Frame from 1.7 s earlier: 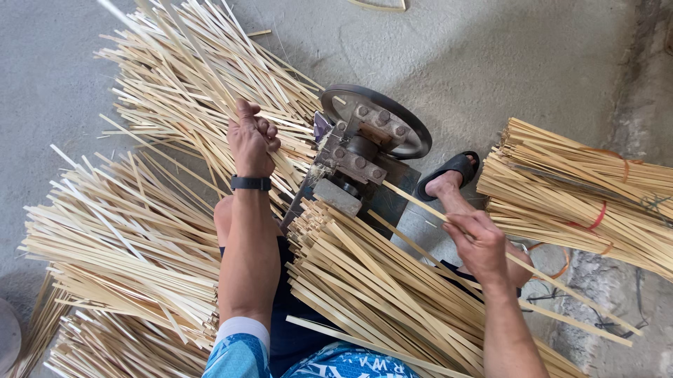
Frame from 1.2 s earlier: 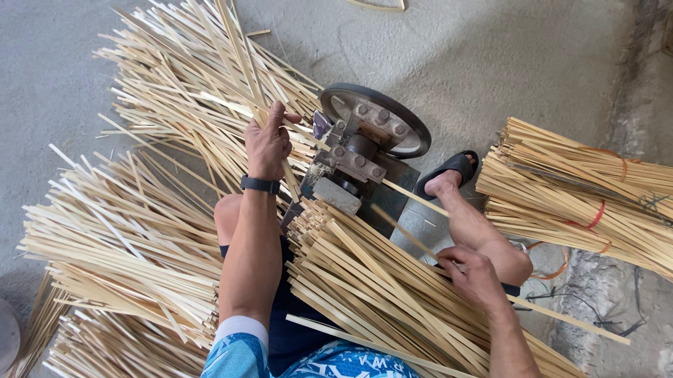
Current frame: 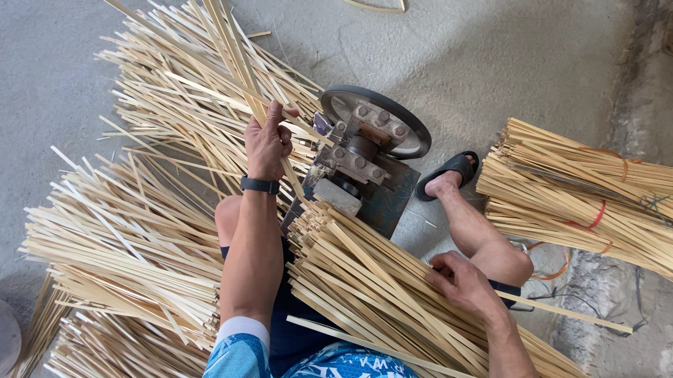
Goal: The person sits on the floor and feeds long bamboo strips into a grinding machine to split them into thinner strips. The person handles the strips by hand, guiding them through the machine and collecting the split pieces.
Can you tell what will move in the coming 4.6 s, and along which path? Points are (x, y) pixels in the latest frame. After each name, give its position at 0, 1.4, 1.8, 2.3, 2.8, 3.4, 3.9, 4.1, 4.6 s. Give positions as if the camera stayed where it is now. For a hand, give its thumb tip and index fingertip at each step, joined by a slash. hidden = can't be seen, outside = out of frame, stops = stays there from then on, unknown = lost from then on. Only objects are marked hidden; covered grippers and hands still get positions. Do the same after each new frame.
bunch of split bamboo strips: (250, 89) (245, 82) (244, 83) (200, 87) (247, 81) (202, 84) (241, 83) (238, 81) (204, 85)
long bamboo strip: hidden (433, 209) (233, 82) hidden hidden hidden hidden hidden hidden
long bamboo strip: hidden hidden (490, 286) (514, 259) (294, 125) hidden hidden hidden hidden
long bamboo strip: hidden hidden hidden hidden hidden (516, 261) (292, 128) (190, 55) hidden
long bamboo strip: hidden hidden hidden hidden hidden hidden hidden (483, 266) (509, 252)
left hand: (273, 102)/(287, 112) (281, 105)/(280, 110) (268, 98)/(276, 108) (223, 94)/(241, 104) (273, 97)/(277, 108) (226, 95)/(243, 102) (267, 97)/(271, 109) (263, 98)/(269, 105) (228, 92)/(242, 103)
right hand: (429, 277)/(432, 268) (443, 246)/(451, 226) (459, 277)/(459, 270) (465, 230)/(462, 226) (440, 269)/(440, 264) (473, 241)/(473, 233) (439, 273)/(439, 270) (468, 263)/(466, 258) (478, 242)/(479, 233)

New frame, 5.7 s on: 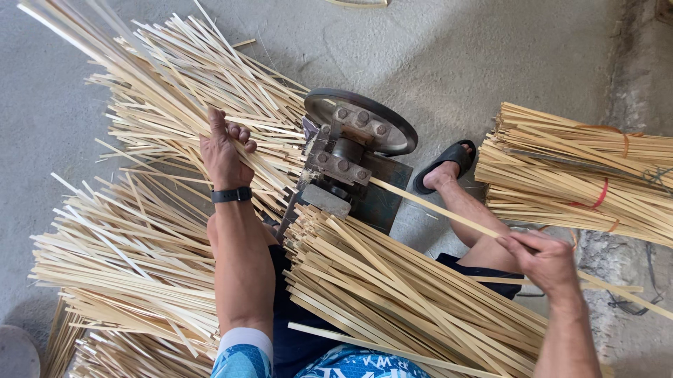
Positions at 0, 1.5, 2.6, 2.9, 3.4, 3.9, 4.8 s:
bunch of split bamboo strips: (181, 107) (212, 96) (201, 96) (223, 95) (212, 93) (215, 94) (187, 98)
long bamboo strip: hidden hidden (504, 234) (369, 176) (155, 91) hidden hidden
long bamboo strip: hidden hidden hidden hidden (524, 249) (370, 175) hidden
left hand: (209, 112)/(222, 118) (252, 113)/(241, 113) (242, 111)/(237, 114) (258, 112)/(255, 113) (235, 108)/(240, 114) (252, 111)/(245, 112) (225, 108)/(221, 114)
right hand: (501, 241)/(504, 235) (458, 238)/(462, 224) (478, 231)/(477, 228) (452, 256)/(454, 241) (502, 240)/(503, 236) (445, 249)/(446, 237) (473, 228)/(477, 217)

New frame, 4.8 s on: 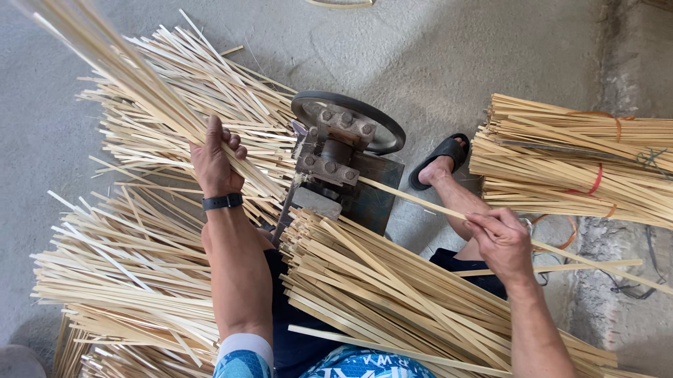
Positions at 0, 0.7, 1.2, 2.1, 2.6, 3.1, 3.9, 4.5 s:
bunch of split bamboo strips: (173, 110) (210, 104) (165, 107) (240, 126) (197, 119) (189, 120) (144, 122) (219, 111)
long bamboo strip: (515, 235) (192, 102) hidden hidden hidden hidden hidden hidden
long bamboo strip: hidden (486, 268) (506, 235) hidden hidden hidden hidden hidden
long bamboo strip: hidden hidden hidden hidden hidden hidden (506, 259) (369, 178)
left hand: (212, 117)/(209, 124) (245, 121)/(239, 119) (208, 118)/(208, 130) (270, 133)/(275, 135) (234, 131)/(217, 132) (237, 127)/(229, 139) (193, 131)/(169, 126) (264, 126)/(251, 120)
right hand: (466, 224)/(469, 213) (454, 258)/(452, 255) (468, 222)/(471, 216) (426, 269)/(424, 263) (430, 269)/(428, 264) (431, 270)/(430, 266) (483, 257)/(481, 247) (436, 241)/(437, 225)

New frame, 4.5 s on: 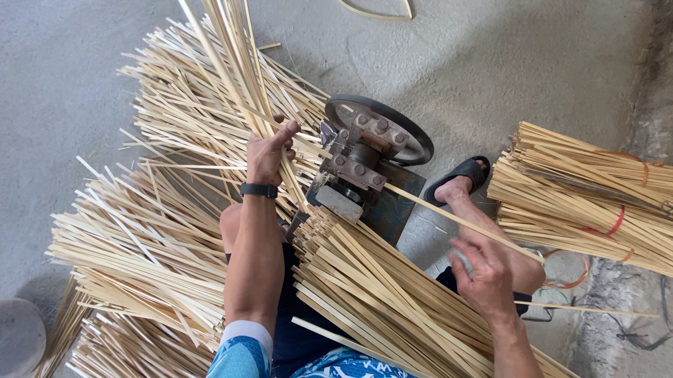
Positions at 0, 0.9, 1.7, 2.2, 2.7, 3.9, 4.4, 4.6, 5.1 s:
bunch of split bamboo strips: (252, 103) (252, 109) (259, 109) (225, 105) (225, 95) (235, 84) (248, 88) (254, 87) (258, 95)
long bamboo strip: hidden hidden hidden hidden hidden (535, 231) (527, 250) (433, 204) (218, 76)
left hand: (294, 123)/(281, 115) (281, 112)/(275, 112) (280, 108)/(283, 105) (247, 104)/(250, 104) (249, 105)/(256, 109) (256, 104)/(261, 108) (286, 113)/(274, 106) (294, 114)/(279, 106) (282, 108)/(282, 107)
right hand: (448, 256)/(451, 240) (473, 239)/(477, 226) (443, 289)/(441, 276) (464, 288)/(467, 276) (526, 266)/(527, 263) (532, 239)/(534, 234) (497, 243)/(500, 235) (452, 249)/(456, 238) (513, 257)/(514, 249)

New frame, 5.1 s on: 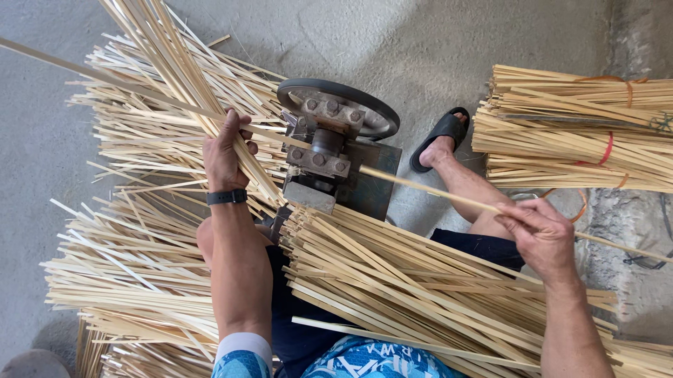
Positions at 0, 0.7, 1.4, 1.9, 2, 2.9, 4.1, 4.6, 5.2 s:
bunch of split bamboo strips: (202, 105) (194, 105) (159, 116) (192, 103) (189, 103) (195, 101) (190, 102) (153, 109) (189, 99)
long bamboo strip: (515, 215) (286, 140) hidden hidden hidden hidden hidden hidden hidden
long bamboo strip: hidden hidden (456, 197) (173, 104) (120, 87) hidden hidden hidden hidden
long bamboo strip: hidden hidden hidden (477, 250) (485, 235) (283, 144) hidden hidden hidden
long bamboo strip: hidden hidden hidden hidden hidden hidden (513, 237) (500, 213) (167, 101)
left hand: (229, 113)/(232, 112) (230, 113)/(225, 109) (198, 115)/(196, 116) (227, 114)/(227, 112) (222, 114)/(223, 113) (234, 113)/(232, 114) (226, 115)/(227, 115) (187, 112)/(198, 118) (223, 113)/(222, 110)
right hand: (496, 219)/(497, 210) (422, 246)/(425, 238) (436, 210)/(438, 195) (452, 247)/(451, 242) (472, 241)/(469, 235) (442, 240)/(445, 226) (478, 250)/(483, 244) (479, 214)/(484, 204) (465, 250)/(462, 242)

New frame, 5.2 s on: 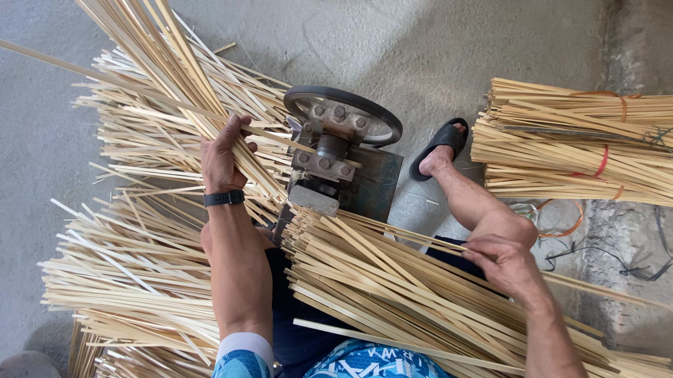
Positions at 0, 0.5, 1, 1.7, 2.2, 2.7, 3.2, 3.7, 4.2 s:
bunch of split bamboo strips: (200, 103) (168, 107) (192, 105) (155, 115) (191, 104) (179, 105) (178, 110) (172, 106) (177, 111)
long bamboo strip: (494, 258) (512, 228) (264, 136) hidden hidden hidden hidden hidden hidden
long bamboo strip: hidden hidden hidden (519, 226) (353, 172) (136, 101) hidden hidden hidden
long bamboo strip: hidden hidden hidden hidden hidden (516, 233) (353, 174) (114, 95) hidden
long bamboo strip: hidden hidden hidden hidden hidden hidden hidden (516, 243) (383, 181)
left hand: (232, 117)/(231, 114) (209, 117)/(214, 120) (236, 117)/(237, 117) (196, 122)/(204, 129) (233, 123)/(237, 124) (209, 119)/(214, 123) (222, 121)/(212, 121) (207, 119)/(210, 123) (229, 123)/(220, 122)
right hand: (465, 257)/(463, 249) (486, 226)/(489, 215) (466, 248)/(465, 242) (528, 235)/(527, 227) (452, 249)/(454, 237) (502, 235)/(509, 225) (443, 257)/(444, 245) (504, 246)/(506, 240) (447, 246)/(449, 235)

